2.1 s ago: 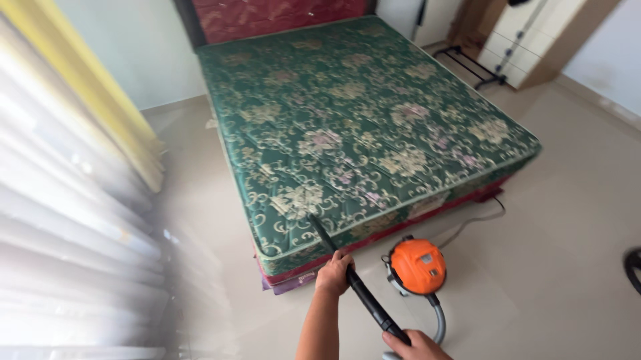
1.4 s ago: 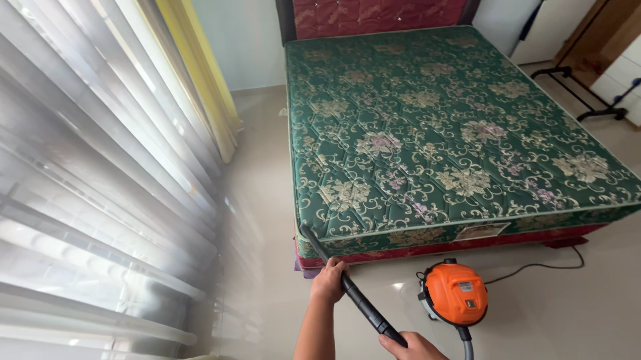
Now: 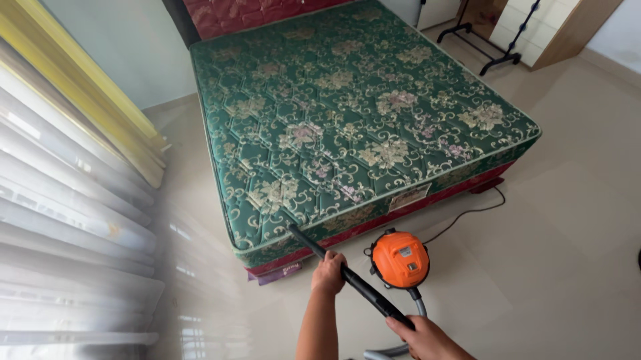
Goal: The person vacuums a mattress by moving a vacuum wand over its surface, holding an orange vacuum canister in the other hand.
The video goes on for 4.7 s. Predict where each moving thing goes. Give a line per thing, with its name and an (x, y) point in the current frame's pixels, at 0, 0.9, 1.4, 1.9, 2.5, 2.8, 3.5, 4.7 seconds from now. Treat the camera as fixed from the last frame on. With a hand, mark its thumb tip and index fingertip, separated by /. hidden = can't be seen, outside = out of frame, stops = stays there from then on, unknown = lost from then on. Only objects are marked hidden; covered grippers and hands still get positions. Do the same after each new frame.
black vacuum wand: (355, 281) (411, 255) (428, 241) (433, 232) (473, 206) (493, 197) (498, 196) (568, 161)
left hand: (341, 275)/(344, 266) (395, 248)/(395, 243) (410, 238)/(411, 230) (416, 232)/(417, 223) (453, 211)/(451, 201) (471, 202)/(469, 194) (480, 201)/(478, 191) (544, 168)/(542, 160)
right hand: (391, 322)/(406, 341) (456, 288)/(472, 305) (476, 272)/(494, 286) (483, 258)/(500, 273) (525, 227)/(546, 238) (552, 213)/(573, 224) (557, 217)/(574, 228) (627, 173)/outside

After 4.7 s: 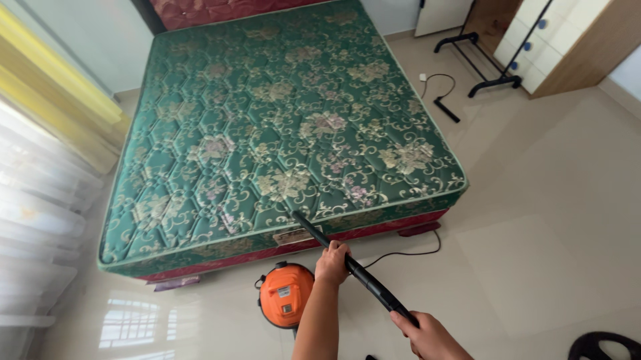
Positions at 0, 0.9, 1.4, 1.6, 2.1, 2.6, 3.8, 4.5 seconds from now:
black vacuum wand: (357, 270) (428, 276) (381, 271) (353, 271) (293, 286) (239, 297) (217, 292) (326, 285)
left hand: (347, 266)/(348, 256) (417, 267)/(420, 260) (373, 259)/(375, 252) (346, 258)/(348, 252) (289, 270)/(290, 263) (238, 285)/(238, 277) (228, 293)/(219, 274) (336, 291)/(330, 275)
right hand: (392, 313)/(410, 333) (454, 332)/(468, 359) (403, 322)/(416, 346) (373, 319)/(386, 341) (308, 334)/(324, 352) (251, 345)/outside (238, 335)/(253, 350) (339, 331)/(350, 357)

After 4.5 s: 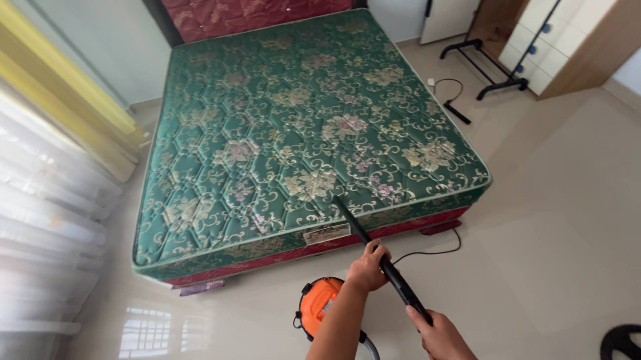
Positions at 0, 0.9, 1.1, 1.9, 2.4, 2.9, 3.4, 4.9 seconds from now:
black vacuum wand: (387, 266) (313, 282) (284, 291) (208, 305) (179, 298) (157, 282) (185, 242) (222, 244)
left hand: (394, 272)/(386, 258) (311, 289)/(316, 274) (284, 293)/(288, 278) (214, 298)/(213, 285) (187, 288)/(181, 277) (162, 280)/(158, 266) (188, 245)/(184, 233) (223, 243)/(228, 234)
right hand: (408, 307)/(422, 330) (323, 326)/(332, 353) (290, 333)/outside (204, 340)/outside (179, 328)/(196, 344) (161, 306)/(181, 320) (202, 270)/(214, 280) (211, 279)/(213, 303)

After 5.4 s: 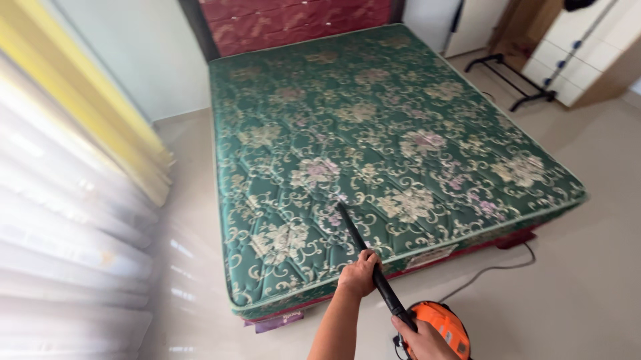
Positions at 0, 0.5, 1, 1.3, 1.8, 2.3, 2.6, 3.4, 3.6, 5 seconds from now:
black vacuum wand: (380, 279) (354, 279) (318, 286) (295, 294) (275, 293) (297, 258) (317, 245) (346, 239) (351, 241) (287, 245)
left hand: (377, 275)/(377, 264) (350, 283)/(351, 267) (315, 288)/(315, 273) (290, 294)/(291, 278) (273, 293)/(271, 279) (297, 260)/(297, 249) (317, 249)/(316, 236) (344, 242)/(347, 230) (352, 242)/(354, 231) (286, 247)/(291, 235)
right hand: (394, 317)/(408, 338) (373, 316)/(388, 335) (339, 323)/(356, 340) (314, 331)/(332, 344) (296, 328)/(315, 338) (317, 291)/(333, 307) (337, 279)/(350, 295) (357, 278)/(365, 299) (358, 281)/(365, 305) (284, 284)/(292, 303)

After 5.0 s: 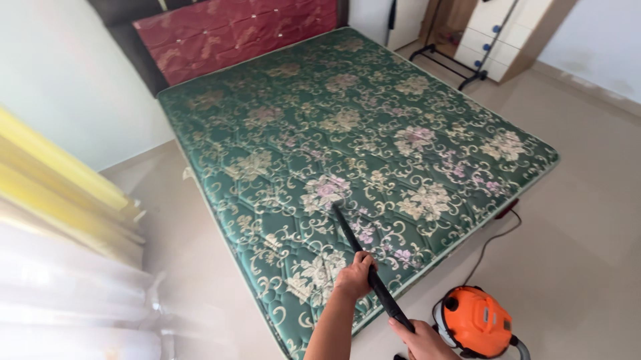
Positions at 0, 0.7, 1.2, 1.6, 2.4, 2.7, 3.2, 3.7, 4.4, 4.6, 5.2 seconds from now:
black vacuum wand: (375, 279) (329, 279) (314, 279) (332, 272) (385, 264) (402, 266) (424, 274) (398, 268) (336, 272) (324, 270) (298, 262)
left hand: (373, 282)/(374, 267) (329, 287)/(328, 271) (314, 284)/(311, 269) (333, 276)/(329, 261) (382, 266)/(382, 253) (398, 268)/(402, 257) (422, 276)/(427, 265) (395, 267)/(400, 256) (335, 271)/(338, 258) (323, 271)/(326, 257) (295, 261)/(295, 249)
right hand: (391, 321)/(408, 340) (354, 318)/(368, 334) (344, 315)/(360, 328) (363, 304)/(380, 316) (411, 301)/(420, 319) (418, 306)/(422, 327) (434, 316)/(431, 336) (406, 302)/(410, 327) (347, 305)/(357, 329) (334, 305)/(344, 327) (319, 288)/(332, 304)

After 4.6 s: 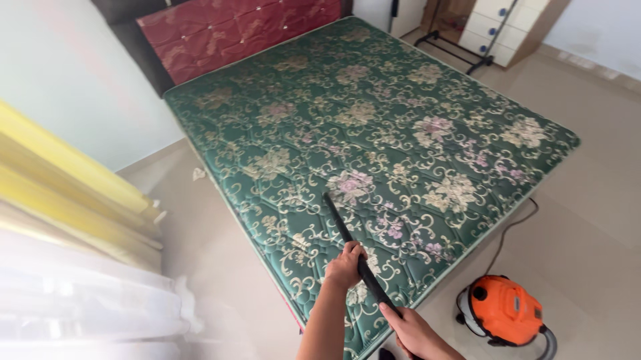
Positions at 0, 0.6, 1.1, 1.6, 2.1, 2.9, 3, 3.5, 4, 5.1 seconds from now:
black vacuum wand: (366, 271) (337, 263) (329, 254) (363, 245) (388, 241) (427, 252) (429, 255) (410, 245) (377, 235) (308, 240)
left hand: (363, 271)/(364, 257) (332, 261)/(331, 250) (325, 256)/(322, 244) (358, 244)/(355, 232) (384, 241)/(384, 229) (423, 257)/(430, 246) (425, 258)/(432, 248) (409, 244)/(413, 233) (373, 235)/(376, 223) (305, 243)/(302, 229)
right hand: (383, 307)/(395, 330) (363, 290)/(377, 305) (357, 274)/(373, 287) (390, 266)/(403, 281) (411, 270)/(421, 290) (431, 291)/(429, 314) (431, 293)/(428, 316) (419, 276)/(421, 301) (389, 263)/(397, 286) (331, 260)/(349, 274)

